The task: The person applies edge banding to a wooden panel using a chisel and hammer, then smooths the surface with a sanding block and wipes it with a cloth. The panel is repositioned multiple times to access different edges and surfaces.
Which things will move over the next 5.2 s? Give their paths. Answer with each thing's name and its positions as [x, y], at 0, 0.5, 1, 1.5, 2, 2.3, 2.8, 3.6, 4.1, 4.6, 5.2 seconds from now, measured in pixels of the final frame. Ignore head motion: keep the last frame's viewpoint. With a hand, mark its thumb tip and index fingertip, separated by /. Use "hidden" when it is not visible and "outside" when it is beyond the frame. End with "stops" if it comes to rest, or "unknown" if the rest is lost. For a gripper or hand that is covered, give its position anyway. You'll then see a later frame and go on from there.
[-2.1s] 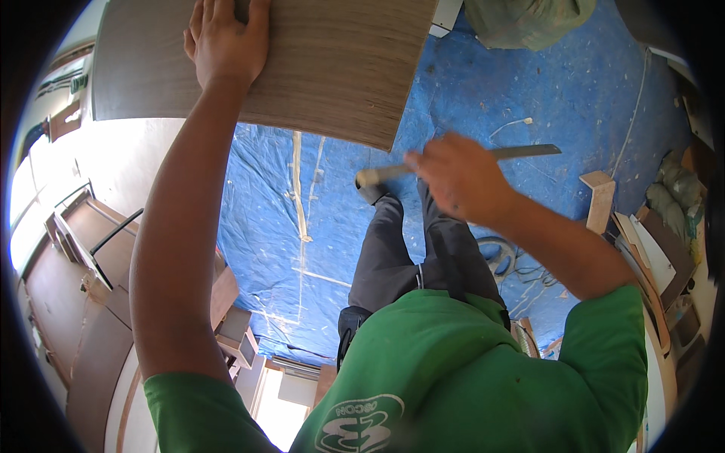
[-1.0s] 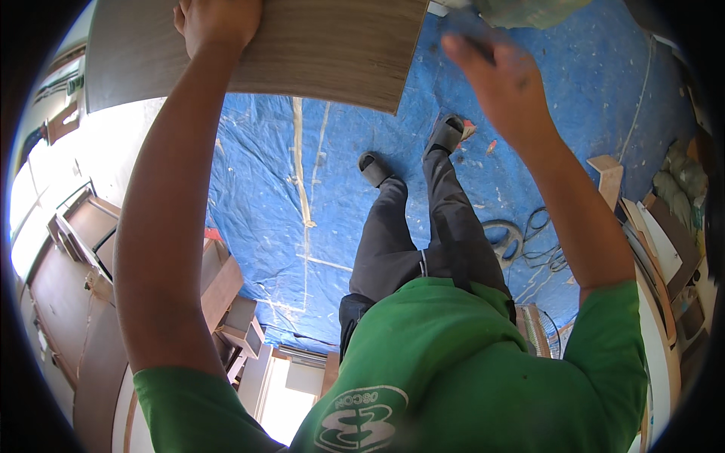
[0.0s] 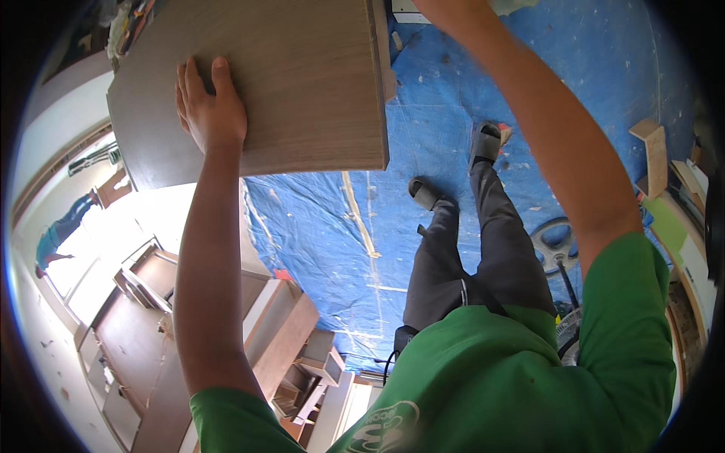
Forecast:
flat metal file with taped tip: [422, 122] [415, 75] [428, 127] [436, 173] [418, 103] [425, 126] [456, 133] [497, 144] [488, 163] [505, 158] [505, 94]
right hand: outside [403, 89]/[392, 77] [393, 25]/[396, 20] [409, 184]/[396, 177] [395, 116]/[383, 103] [420, 131]/[405, 121] [394, 21]/[400, 19] [476, 148]/[481, 157] [471, 164]/[471, 167] [484, 130]/[481, 138] [507, 94]/[492, 101]

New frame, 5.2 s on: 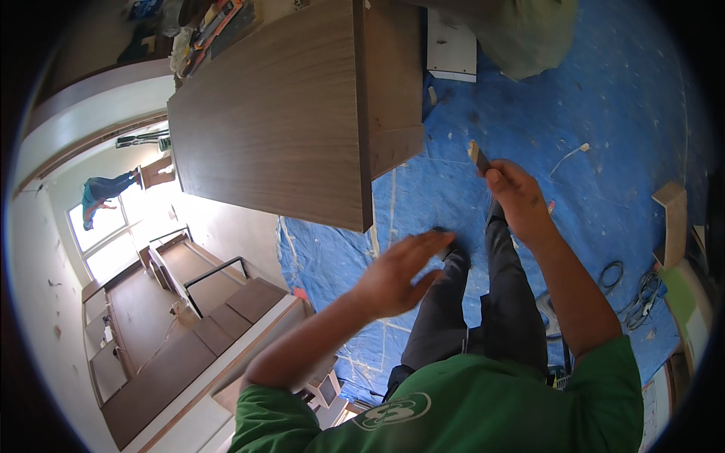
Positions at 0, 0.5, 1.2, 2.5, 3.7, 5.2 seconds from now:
flat metal file with taped tip: [487, 172] [397, 213] [393, 126] [390, 15] [402, 61] [422, 174]
left hand: [428, 263]/[437, 248] [270, 51]/[255, 42] [262, 60]/[252, 51] [265, 65]/[252, 53] [267, 66]/[254, 55] [281, 60]/[261, 49]
right hand: [485, 173]/[476, 177] [375, 231]/[394, 215] [358, 151]/[392, 140] [354, 20]/[376, 23] [365, 68]/[395, 63] [374, 205]/[399, 195]

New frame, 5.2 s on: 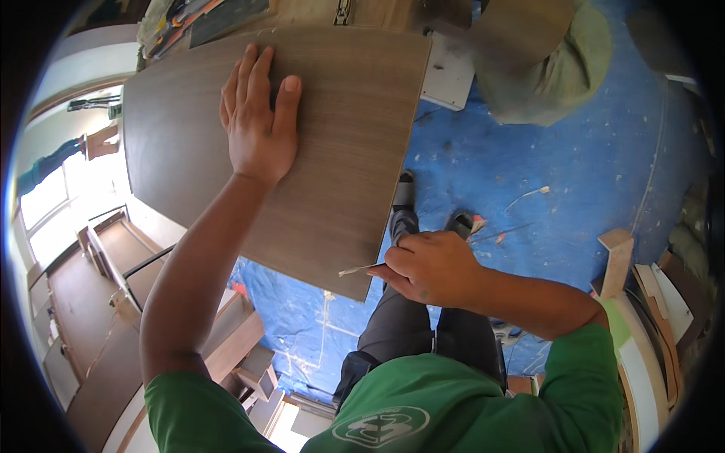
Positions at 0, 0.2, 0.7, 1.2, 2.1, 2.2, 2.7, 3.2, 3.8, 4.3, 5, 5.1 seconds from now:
flat metal file with taped tip: [431, 254] [455, 203] [484, 117] [515, 52] [510, 116] [513, 157] [483, 239] [477, 250] [483, 217] [507, 121] [456, 41] [459, 42]
left hand: [293, 80]/[265, 51] [298, 82]/[267, 53] [301, 83]/[267, 50] [299, 83]/[270, 50] [301, 91]/[278, 53] [323, 102]/[307, 53] [434, 50]/[431, 42] outside/[421, 15] [424, 55]/[423, 34] outside outside outside
right hand: [378, 276]/[405, 271] [394, 210]/[430, 212] [428, 105]/[482, 121] [444, 14]/[488, 42] [484, 91]/[489, 93] [489, 122]/[496, 122] [464, 201]/[468, 207] [462, 207]/[462, 216] [479, 176]/[470, 189] [491, 102]/[482, 101] [462, 49]/[448, 36] [464, 50]/[452, 38]

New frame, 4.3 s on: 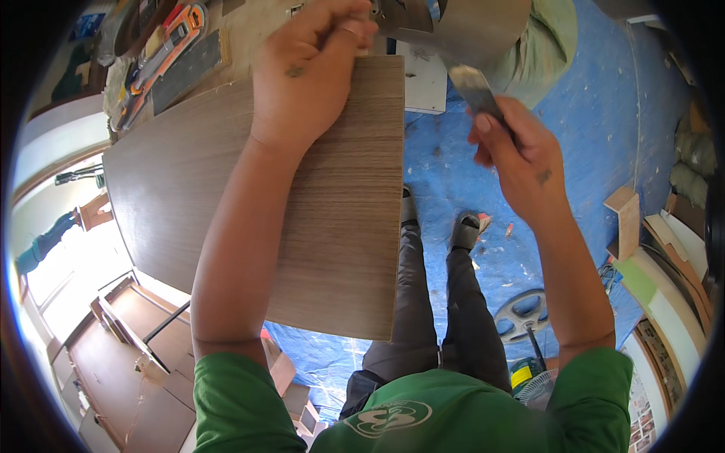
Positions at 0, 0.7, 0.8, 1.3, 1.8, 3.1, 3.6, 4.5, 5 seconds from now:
flat metal file with taped tip: [501, 130] [430, 55] [432, 55] [444, 49] [474, 118] [427, 98] [428, 90] [423, 66] [403, 53]
left hand: [353, 17]/[364, 10] [284, 11]/outside [288, 8]/outside [286, 8]/outside [285, 7]/outside [275, 13]/outside [279, 13]/outside [302, 9]/outside [288, 6]/outside
right hand: [480, 114]/[470, 113] [438, 63]/[419, 50] [440, 63]/[423, 52] [450, 58]/[431, 45] [432, 118]/[442, 116] [412, 109]/[409, 98] [427, 114]/[424, 96] [427, 84]/[432, 88] [409, 72]/[415, 69]

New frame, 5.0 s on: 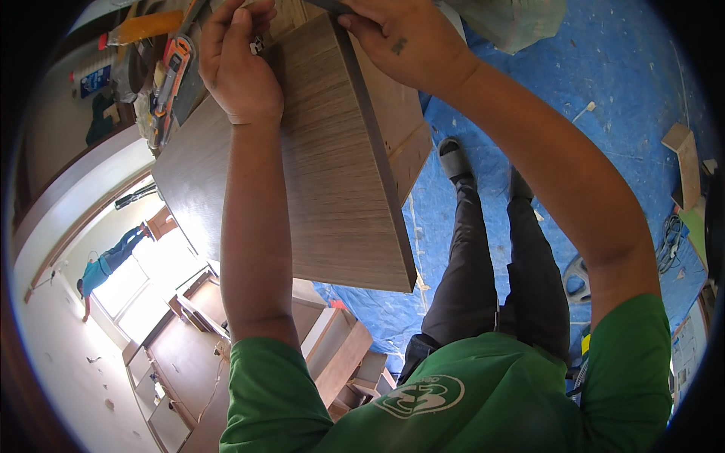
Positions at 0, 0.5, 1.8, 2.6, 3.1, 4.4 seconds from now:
flat metal file with taped tip: [340, 8] [410, 95] [457, 236] [587, 183] [562, 219] [497, 152]
left hand: [230, 17]/outside [230, 19]/outside [240, 8]/outside [481, 301]/[487, 259] [510, 279]/[503, 258] [515, 315]/[507, 299]
right hand: [354, 22]/[359, 17] [403, 98]/[383, 85] [445, 265]/[426, 261] [558, 163]/[556, 159] [528, 202]/[531, 194] [473, 139]/[470, 142]

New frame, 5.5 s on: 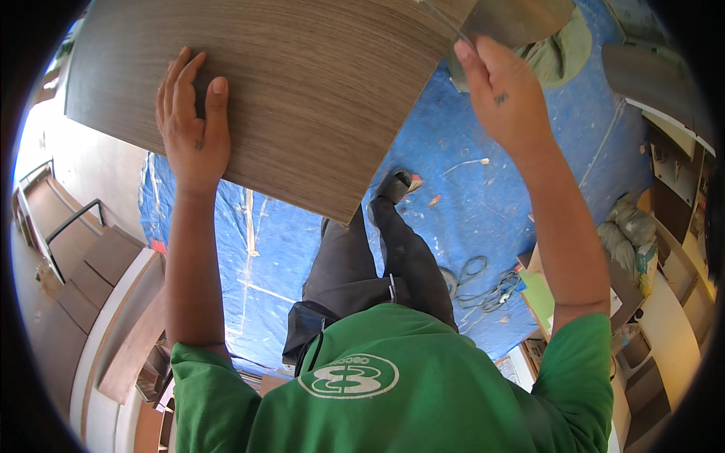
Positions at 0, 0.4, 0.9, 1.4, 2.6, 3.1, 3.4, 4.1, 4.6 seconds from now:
flat metal file with taped tip: [470, 48] [427, 181] [420, 191] [425, 182] [521, 266] [527, 263] [525, 261] [502, 265] [488, 256]
left hand: [221, 76]/[203, 56] [221, 77]/[203, 57] [223, 76]/[204, 56] [225, 75]/[206, 53] [376, 207]/[371, 205] [386, 195]/[338, 161] [377, 210]/[342, 174] [362, 435]/[420, 409] outside/[371, 431]
right hand: [459, 62]/[466, 63] [414, 183]/[405, 167] [399, 194]/[395, 177] [400, 180]/[399, 164] [510, 269]/[510, 274] [515, 268]/[515, 272] [513, 266]/[513, 272] [490, 270]/[489, 275] [478, 257]/[477, 260]

